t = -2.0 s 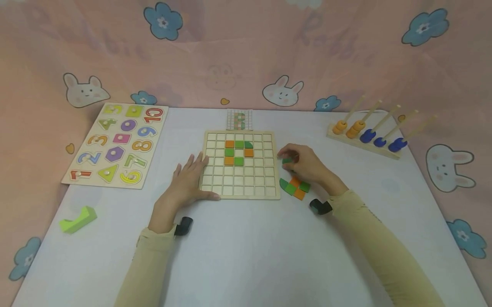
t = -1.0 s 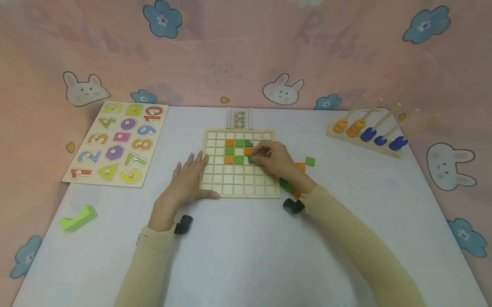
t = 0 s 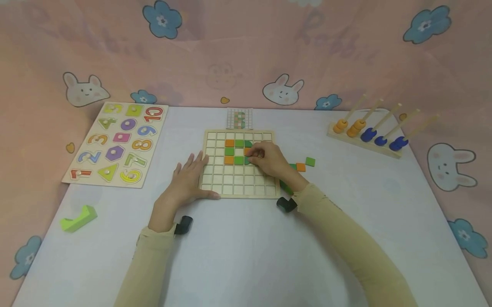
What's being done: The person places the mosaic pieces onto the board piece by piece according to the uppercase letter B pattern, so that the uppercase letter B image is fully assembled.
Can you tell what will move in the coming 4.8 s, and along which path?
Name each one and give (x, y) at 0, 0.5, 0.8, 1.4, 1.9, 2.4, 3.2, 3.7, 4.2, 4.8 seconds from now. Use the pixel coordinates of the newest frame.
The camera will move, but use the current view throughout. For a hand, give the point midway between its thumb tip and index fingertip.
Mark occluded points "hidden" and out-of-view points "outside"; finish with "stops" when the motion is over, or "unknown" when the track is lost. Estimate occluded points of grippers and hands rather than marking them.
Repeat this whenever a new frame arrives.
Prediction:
green square tile: (310, 161) (310, 161) (310, 161) (310, 161) (311, 162) (311, 163) (293, 154) (261, 159) (235, 168) (228, 169)
right hand: (255, 158) (255, 158) (256, 158) (281, 156) (309, 159) (314, 162) (294, 155) (268, 158) (245, 166) (236, 167)

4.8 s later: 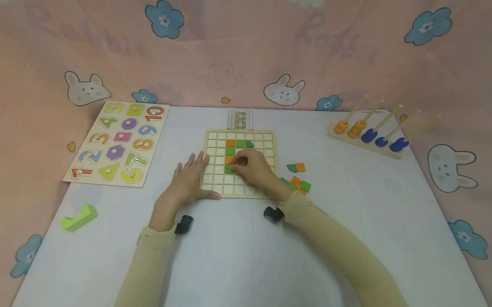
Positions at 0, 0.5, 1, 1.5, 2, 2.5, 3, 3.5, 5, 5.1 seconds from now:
orange square tile: (300, 167) (300, 167) (300, 167) (300, 167) (301, 167) (299, 166) (290, 156) (259, 162) (239, 169) (239, 169)
right hand: (237, 167) (238, 168) (255, 166) (287, 163) (304, 167) (304, 166) (292, 159) (265, 162) (273, 164) (278, 164)

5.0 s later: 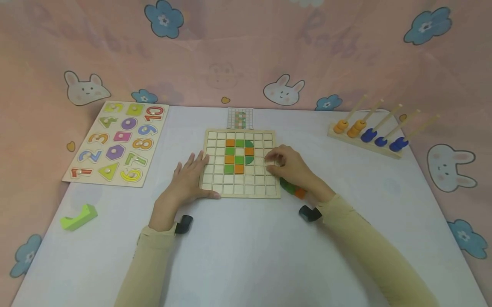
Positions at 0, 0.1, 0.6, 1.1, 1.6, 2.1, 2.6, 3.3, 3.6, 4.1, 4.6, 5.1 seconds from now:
dark green quarter-circle tile: (288, 167) (288, 167) (288, 167) (285, 168) (282, 162) (259, 165) (250, 169) stops
right hand: (273, 164) (278, 164) (292, 166) (293, 168) (284, 164) (267, 167) (258, 169) (258, 170) (265, 168) (288, 171) (297, 185) (301, 186)

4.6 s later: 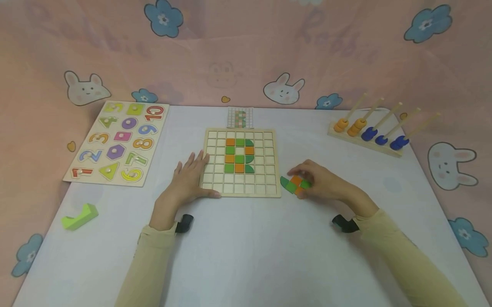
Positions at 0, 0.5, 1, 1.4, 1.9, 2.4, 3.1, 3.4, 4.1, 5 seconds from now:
orange square tile: (299, 192) (300, 187) (292, 180) (275, 177) (243, 177) (230, 176) stops
right hand: (298, 184) (302, 185) (299, 180) (281, 174) (251, 175) (238, 174) (240, 176) (255, 173) (298, 175) (308, 178)

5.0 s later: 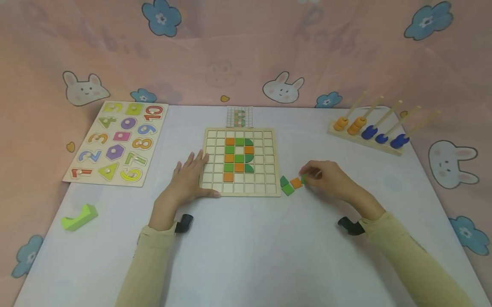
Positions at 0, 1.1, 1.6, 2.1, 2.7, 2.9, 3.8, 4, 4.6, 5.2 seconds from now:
green square tile: (304, 179) (255, 178) (249, 177) stops
green square tile: (288, 189) (288, 189) (288, 189) (288, 189) (288, 189) (288, 189) (292, 183) (292, 180) (256, 174) (236, 179)
right hand: (308, 177) (263, 177) (257, 177) (260, 177) (278, 184) (286, 183) (296, 185) (295, 181) (262, 174) (244, 179)

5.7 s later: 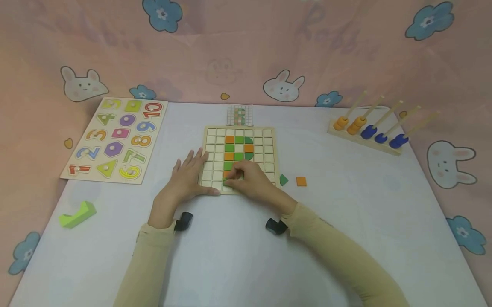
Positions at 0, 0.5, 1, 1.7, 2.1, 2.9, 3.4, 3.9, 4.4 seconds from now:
orange square tile: (301, 182) (301, 182) (301, 182) (301, 182) (305, 180) (273, 176) (246, 183) (239, 186) (239, 186)
right hand: (234, 182) (236, 184) (252, 180) (289, 181) (306, 180) (277, 174) (254, 183) (247, 184) (262, 182)

